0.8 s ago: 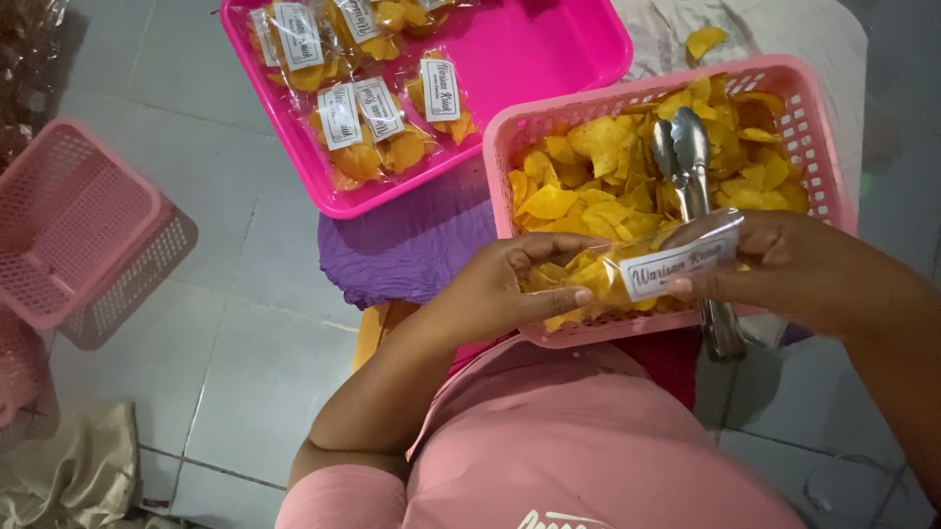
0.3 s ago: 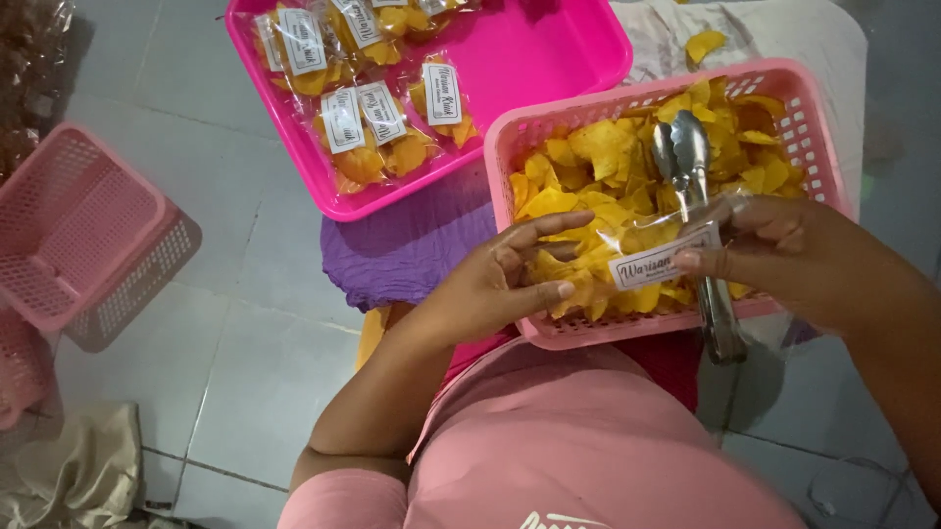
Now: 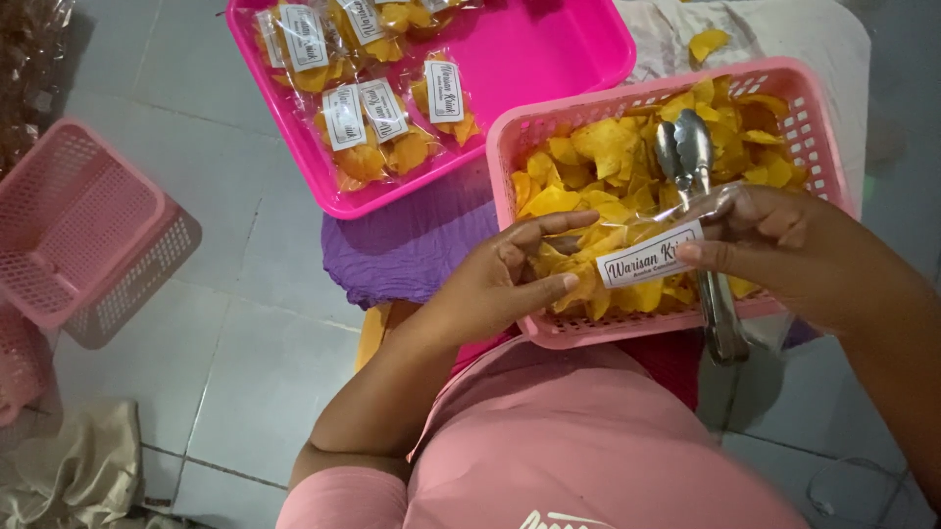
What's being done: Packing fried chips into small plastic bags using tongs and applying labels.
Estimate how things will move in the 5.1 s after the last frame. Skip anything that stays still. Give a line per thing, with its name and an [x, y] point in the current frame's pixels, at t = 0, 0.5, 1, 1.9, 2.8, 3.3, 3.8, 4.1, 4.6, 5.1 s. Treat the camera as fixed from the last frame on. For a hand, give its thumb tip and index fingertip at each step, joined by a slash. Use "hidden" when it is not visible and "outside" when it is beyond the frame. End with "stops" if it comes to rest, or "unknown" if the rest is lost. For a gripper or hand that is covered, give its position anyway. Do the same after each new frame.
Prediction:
clear labeled bag of yellow chips: [629, 253] [628, 247] [626, 245] [623, 245] [650, 264] [648, 266] [680, 295] [668, 287] [669, 283] [667, 268]
left hand: [573, 279]/[592, 218] [572, 274]/[586, 209] [573, 279]/[579, 197] [579, 280]/[564, 178] [592, 295]/[590, 239] [607, 301]/[598, 250] [596, 281]/[612, 221] [666, 283]/[670, 255] [642, 255]/[649, 249] [654, 255]/[660, 248]
right hand: [682, 253]/[679, 239] [681, 253]/[684, 241] [683, 242]/[684, 237] [677, 250]/[667, 243] [707, 307]/[723, 275] [713, 282]/[709, 268] [753, 305]/[738, 284] [742, 286]/[728, 262] [704, 300]/[698, 262] [721, 281]/[719, 263]

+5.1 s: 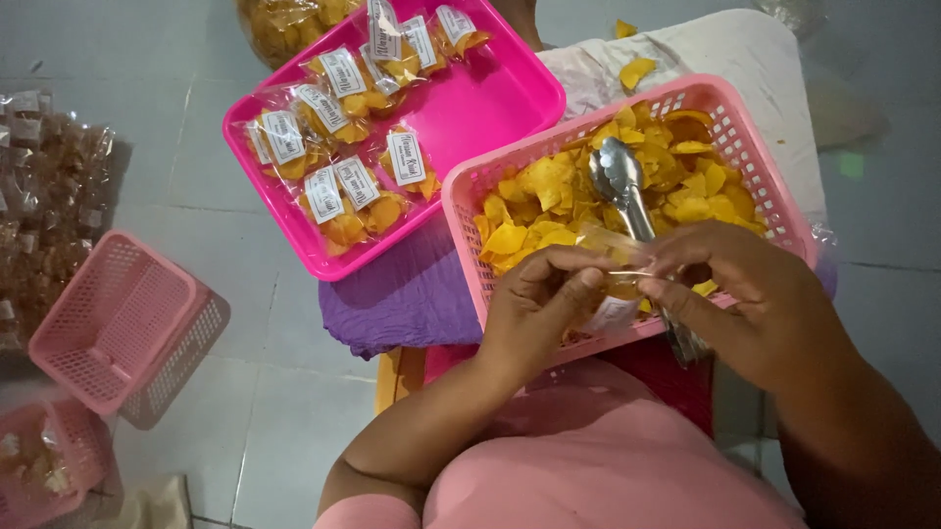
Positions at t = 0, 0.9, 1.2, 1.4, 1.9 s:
left hand: [594, 275]/[601, 267] [558, 258]/[580, 249] [569, 264]/[589, 255] [568, 264]/[587, 252] [569, 275]/[548, 249]
right hand: [654, 290]/[651, 274] [679, 267]/[703, 228] [652, 267]/[683, 227] [657, 266]/[654, 259] [637, 271]/[637, 249]

